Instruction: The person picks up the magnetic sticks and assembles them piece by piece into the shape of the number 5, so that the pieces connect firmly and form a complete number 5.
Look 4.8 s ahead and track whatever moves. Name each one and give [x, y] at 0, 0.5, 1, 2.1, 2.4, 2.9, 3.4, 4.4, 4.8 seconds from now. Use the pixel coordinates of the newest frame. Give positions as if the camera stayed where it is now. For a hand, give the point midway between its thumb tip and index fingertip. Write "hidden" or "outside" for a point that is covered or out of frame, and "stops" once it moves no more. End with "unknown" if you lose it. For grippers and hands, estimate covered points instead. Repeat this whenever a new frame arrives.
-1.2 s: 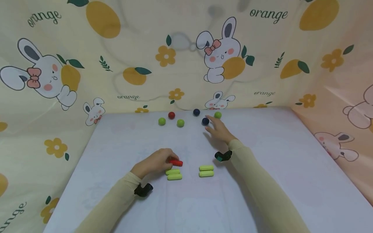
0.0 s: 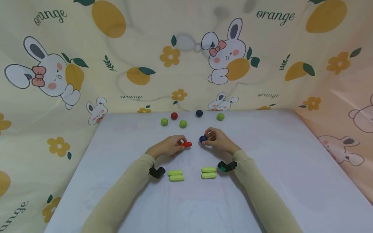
dark blue magnetic ball: [203, 139] [197, 144] [200, 144] stops
left hand: [189, 146] [190, 147] [190, 146] [173, 132] [171, 127] [165, 120] [167, 116] [167, 125] [167, 127]
right hand: [206, 139] [200, 145] [202, 144] stops

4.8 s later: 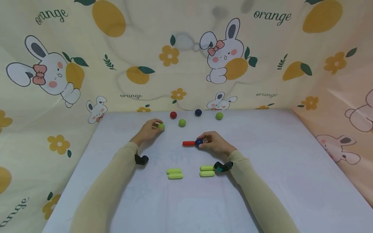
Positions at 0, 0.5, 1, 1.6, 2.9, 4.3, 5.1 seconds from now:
green magnetic ball: [161, 127] [168, 135] [174, 141] [179, 144] [179, 142] [180, 139] [180, 139]
left hand: [166, 126] [172, 134] [178, 140] [182, 143] [184, 141] [178, 138] [181, 168]

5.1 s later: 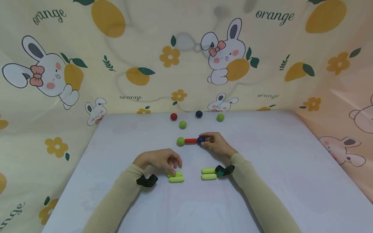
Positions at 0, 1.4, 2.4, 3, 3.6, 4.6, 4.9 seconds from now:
lime green magnetic stick: [175, 174] [178, 154] [180, 152] stops
left hand: [182, 171] [183, 151] stops

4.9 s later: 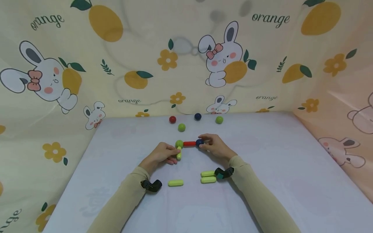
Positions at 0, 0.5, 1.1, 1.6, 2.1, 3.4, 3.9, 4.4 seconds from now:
green magnetic ball: [219, 120] [219, 120] [219, 120] [219, 127] [213, 131] [183, 154] [182, 161] [181, 164]
right hand: [202, 142] [214, 128] [221, 118] [221, 125] [216, 131] [186, 154] [185, 162] [183, 163]

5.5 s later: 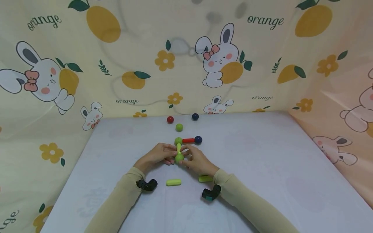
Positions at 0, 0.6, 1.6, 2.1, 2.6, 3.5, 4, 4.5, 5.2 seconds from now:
lime green magnetic stick: [205, 173] [205, 173] [205, 173] [205, 173] [205, 173] [204, 159] [193, 149] [191, 152] [187, 154]
right hand: [183, 157] [183, 151] [200, 148] [207, 160] [209, 173] [207, 160] [197, 149] [193, 152] [191, 154]

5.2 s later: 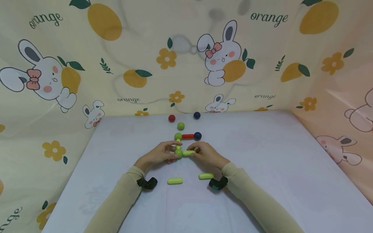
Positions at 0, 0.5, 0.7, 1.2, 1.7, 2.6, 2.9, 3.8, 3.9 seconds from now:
right hand: [192, 153] [193, 152] [193, 152] [193, 153] [192, 151] [189, 126] [185, 125] [186, 124] [188, 124]

